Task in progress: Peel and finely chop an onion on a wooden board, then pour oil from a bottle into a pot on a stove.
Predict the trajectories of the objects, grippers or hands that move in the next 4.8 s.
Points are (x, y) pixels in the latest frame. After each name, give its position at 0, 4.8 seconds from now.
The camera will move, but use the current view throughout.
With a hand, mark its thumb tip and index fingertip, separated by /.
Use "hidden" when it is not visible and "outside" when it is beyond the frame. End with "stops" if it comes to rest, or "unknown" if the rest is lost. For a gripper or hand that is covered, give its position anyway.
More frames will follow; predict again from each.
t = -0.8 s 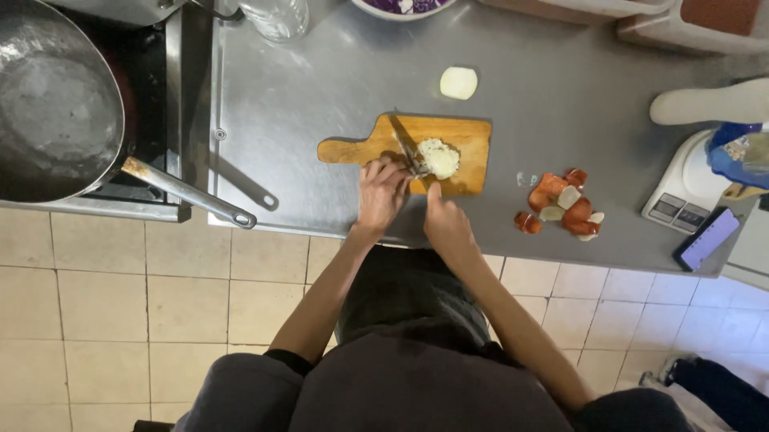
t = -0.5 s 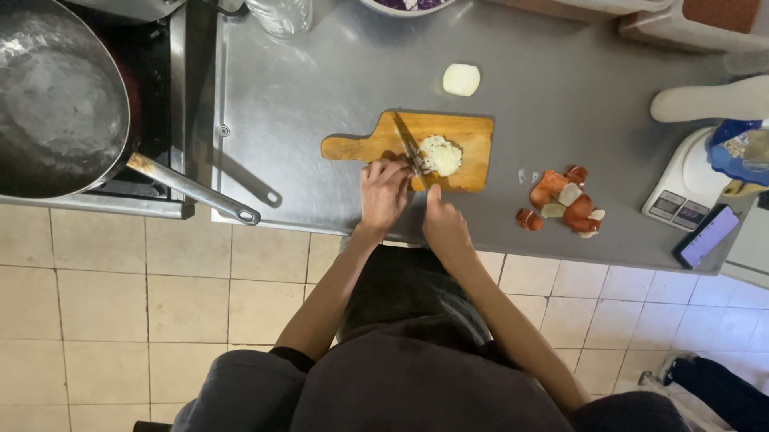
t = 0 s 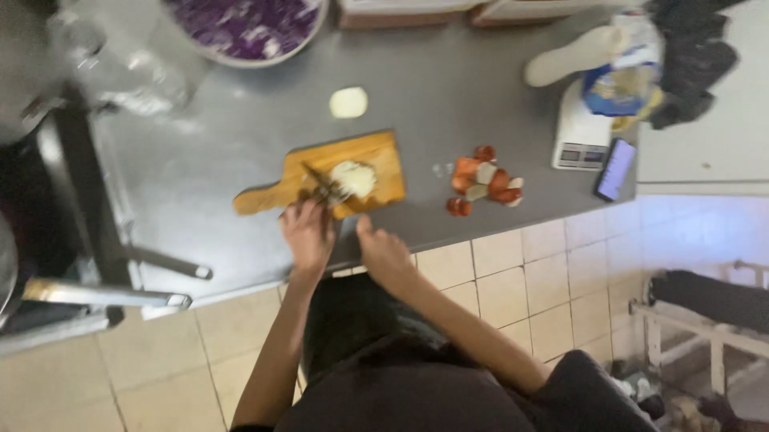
right hand: (372, 244)/(368, 224) outside

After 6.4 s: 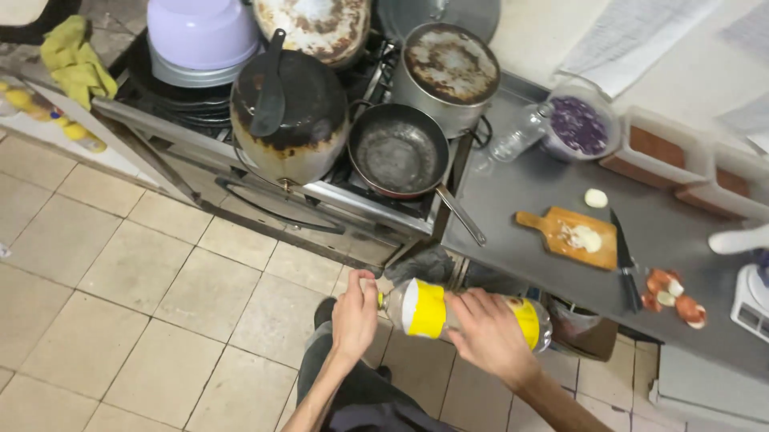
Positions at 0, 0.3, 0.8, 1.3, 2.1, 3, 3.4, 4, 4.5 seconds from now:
nearly empty oil bottle with yellow label: (466, 314) (495, 159) (476, 131) (475, 143) (480, 131) (462, 123) (468, 123) (480, 111) (488, 113)
left hand: (369, 282)/(369, 276) (344, 225)/(351, 233) (336, 230)/(338, 239) stops
right hand: (451, 336)/(450, 297) (469, 174)/(471, 147) (448, 151)/(447, 147) (457, 159)/(457, 158) (463, 151)/(463, 150) (446, 132)/(446, 130) (448, 139)/(447, 135) (461, 127)/(462, 124) (465, 142)/(466, 139)

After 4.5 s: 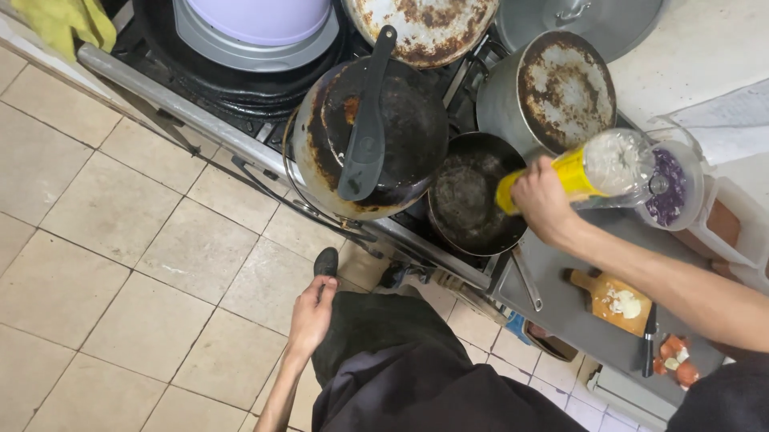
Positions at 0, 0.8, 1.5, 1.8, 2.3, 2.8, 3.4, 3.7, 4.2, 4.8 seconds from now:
nearly empty oil bottle with yellow label: (572, 174) (565, 180) (570, 157) (578, 154) (563, 198) (603, 155) (593, 174) (581, 171) (558, 188) (563, 170)
left hand: (331, 279)/(335, 282) (335, 274)/(336, 277) (342, 274)/(342, 277) (343, 275)/(343, 278) (343, 273)/(343, 275) (342, 275)/(341, 279) (341, 277)/(340, 273) (348, 282)/(341, 274) (358, 283)/(351, 284) (362, 289)/(353, 288)
right hand: (527, 201)/(529, 197) (525, 207)/(527, 199) (537, 174)/(540, 163) (544, 171)/(546, 160) (525, 213)/(525, 208) (559, 180)/(563, 180) (556, 188)/(560, 176) (550, 191)/(554, 183) (525, 205)/(522, 198) (532, 190)/(534, 184)

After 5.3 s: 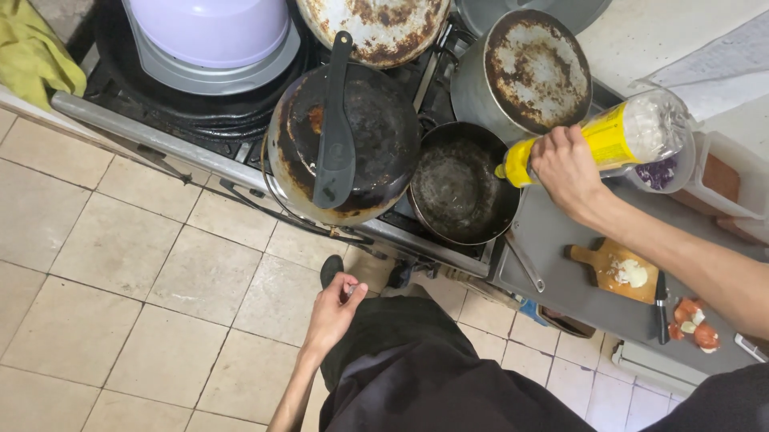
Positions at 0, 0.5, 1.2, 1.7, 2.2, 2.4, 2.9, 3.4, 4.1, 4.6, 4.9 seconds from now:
nearly empty oil bottle with yellow label: (589, 144) (592, 144) (593, 145) (591, 147) (565, 179) (572, 163) (568, 169) (570, 153) (539, 152) (563, 136) (625, 117)
right hand: (553, 164)/(552, 145) (555, 166)/(553, 142) (558, 166)/(554, 146) (558, 170)/(553, 147) (532, 202)/(527, 183) (536, 192)/(533, 171) (539, 183)/(546, 183) (537, 183)/(535, 167) (519, 187)/(502, 163) (531, 173)/(517, 150) (586, 154)/(571, 126)

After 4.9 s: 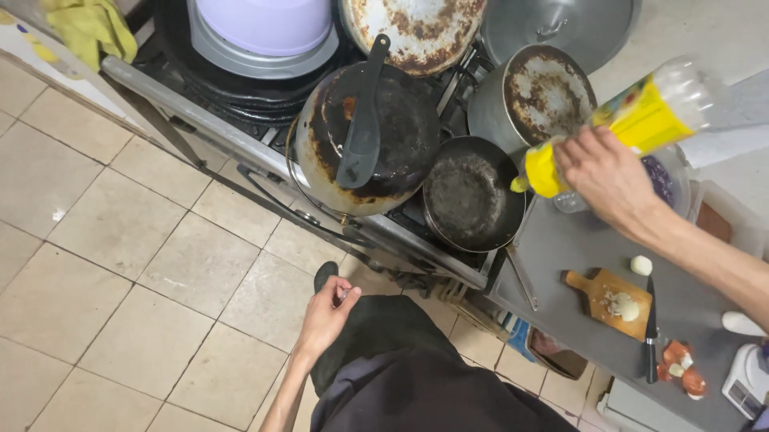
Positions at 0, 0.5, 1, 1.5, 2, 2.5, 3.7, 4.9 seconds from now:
nearly empty oil bottle with yellow label: (613, 132) (566, 143) (580, 272) (206, 425) outside outside outside outside
small clear bottle cap: (341, 294) (323, 329) (293, 336) outside outside hidden hidden hidden
left hand: (357, 288)/(347, 289) (344, 327)/(331, 333) (310, 334)/(297, 312) outside outside outside outside outside
right hand: (578, 166)/(563, 140) (541, 167)/(541, 157) (581, 265)/(592, 245) (266, 355)/(235, 349) outside outside outside outside

